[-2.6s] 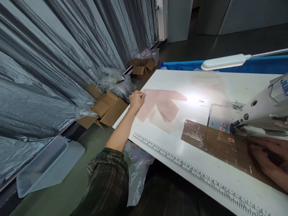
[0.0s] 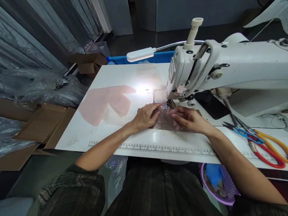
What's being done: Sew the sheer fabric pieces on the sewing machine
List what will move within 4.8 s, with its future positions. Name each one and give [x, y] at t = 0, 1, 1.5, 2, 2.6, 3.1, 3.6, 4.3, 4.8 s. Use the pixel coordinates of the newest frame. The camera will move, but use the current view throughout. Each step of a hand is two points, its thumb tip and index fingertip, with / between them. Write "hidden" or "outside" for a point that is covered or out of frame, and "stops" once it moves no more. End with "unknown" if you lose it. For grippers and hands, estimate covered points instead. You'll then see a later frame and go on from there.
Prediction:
sheer pink fabric piece: [166, 118] [171, 128] [168, 133] [171, 137] [166, 118] [164, 122] [156, 120] stops
left hand: [161, 114]/[163, 105] [156, 116]/[157, 119] [150, 120]/[144, 123] [153, 126]/[144, 128] [151, 110]/[153, 105] [152, 128]/[159, 116] [152, 116]/[149, 105] [155, 120]/[150, 106] [153, 123]/[147, 104]
right hand: [171, 116]/[170, 117] [187, 121]/[187, 126] [186, 119]/[186, 125] [196, 132]/[195, 138] [176, 109]/[186, 112] [157, 118]/[161, 115] [170, 121]/[161, 117] [173, 120]/[165, 115] [174, 120]/[164, 114]

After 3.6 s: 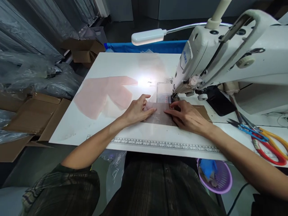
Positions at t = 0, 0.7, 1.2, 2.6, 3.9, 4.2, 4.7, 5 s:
sheer pink fabric piece: [158, 115] [160, 114] [159, 115] [166, 114] [163, 115] [163, 115] [166, 113] [166, 112]
left hand: [155, 111]/[151, 98] [158, 115]/[153, 99] [157, 118]/[149, 98] [167, 111]/[164, 109] [169, 108]/[171, 101] [170, 109]/[171, 100] [169, 112]/[170, 107] [169, 110]/[169, 103]
right hand: [173, 116]/[164, 112] [177, 115]/[168, 110] [177, 115]/[168, 109] [182, 118]/[171, 119] [178, 116]/[170, 110] [178, 116]/[170, 110] [178, 116]/[170, 109] [179, 114]/[172, 106]

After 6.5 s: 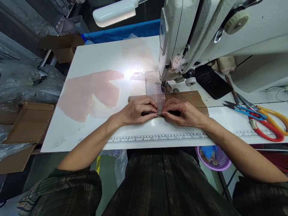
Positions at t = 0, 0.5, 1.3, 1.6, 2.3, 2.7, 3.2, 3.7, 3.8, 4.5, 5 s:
sheer pink fabric piece: [156, 99] [156, 99] [156, 95] [154, 92] [154, 89] [153, 87] [153, 85] [151, 82] [151, 81] [149, 80] [144, 76]
left hand: [158, 117]/[157, 114] [157, 116]/[157, 118] [158, 114]/[159, 116] [158, 114]/[159, 113] [158, 113]/[161, 106] [158, 113]/[161, 103] [158, 112]/[163, 99] [158, 111]/[162, 96] [158, 110]/[162, 95] [159, 110]/[161, 91] [158, 97]/[159, 84]
right hand: [165, 113]/[162, 115] [170, 104]/[161, 97] [168, 103]/[162, 96] [169, 105]/[162, 98] [169, 105]/[162, 97] [169, 106]/[162, 100] [169, 105]/[161, 100] [171, 104]/[164, 96] [174, 102]/[167, 94] [172, 93]/[173, 94] [179, 91]/[177, 93]

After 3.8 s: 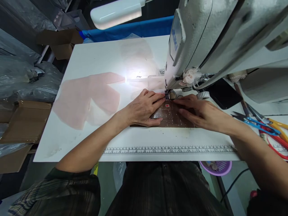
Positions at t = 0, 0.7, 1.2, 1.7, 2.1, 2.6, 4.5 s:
sheer pink fabric piece: [155, 88] [153, 86] [147, 83] [131, 52] [128, 53] [128, 53] hidden
left hand: [161, 119]/[166, 102] [163, 118]/[165, 98] [162, 105]/[163, 91] [143, 53]/[143, 56] [145, 72]/[144, 67] [123, 72]/[123, 73] [91, 98]/[96, 97]
right hand: [180, 112]/[172, 102] [178, 102]/[177, 101] [184, 99]/[182, 101] [184, 100]/[180, 102] [183, 100]/[178, 99] [182, 102]/[177, 100] unknown

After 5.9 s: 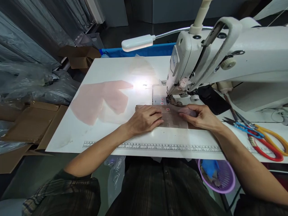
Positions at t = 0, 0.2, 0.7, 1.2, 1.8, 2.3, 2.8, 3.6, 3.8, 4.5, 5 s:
sheer pink fabric piece: [172, 119] [171, 117] [172, 117] [159, 113] [154, 117] [154, 116] [154, 118] [157, 117] [157, 117] [161, 120] [160, 118]
left hand: [164, 122]/[162, 117] [163, 123]/[163, 115] [162, 120]/[163, 111] [155, 106]/[157, 108] [142, 117]/[146, 104] [162, 138]/[162, 138] [155, 135]/[158, 136] [160, 138]/[162, 138] [160, 136]/[163, 137] [166, 114]/[166, 108] [164, 108]/[166, 101]
right hand: [179, 115]/[180, 115] [183, 109]/[180, 111] [182, 109]/[183, 115] [169, 114]/[158, 109] [171, 118]/[162, 113] [170, 113]/[161, 108] [171, 117]/[163, 113] [177, 114]/[167, 111] [180, 119]/[168, 118] [177, 122]/[167, 121] [174, 117]/[165, 113]

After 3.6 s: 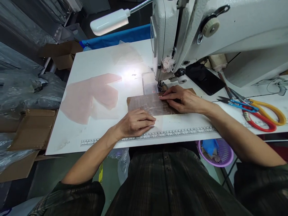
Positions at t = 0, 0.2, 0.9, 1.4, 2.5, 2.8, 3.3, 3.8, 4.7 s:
sheer pink fabric piece: [148, 107] [148, 107] [154, 109] [153, 107] [153, 109] [153, 108] [152, 108] [154, 105] [154, 98]
left hand: [154, 127]/[156, 127] [154, 125]/[156, 126] [158, 102]/[158, 96] [155, 96]/[157, 90] [156, 99]/[159, 91] [156, 99]/[159, 90] [156, 99]/[159, 90] [157, 99]/[157, 97] [157, 105]/[158, 101]
right hand: [168, 101]/[159, 100] [172, 105]/[160, 106] [169, 109]/[160, 110] [167, 104]/[157, 102] [167, 103]/[157, 101] [168, 103]/[157, 102] [168, 103]/[157, 102] [168, 103]/[157, 98] [171, 99]/[161, 95]

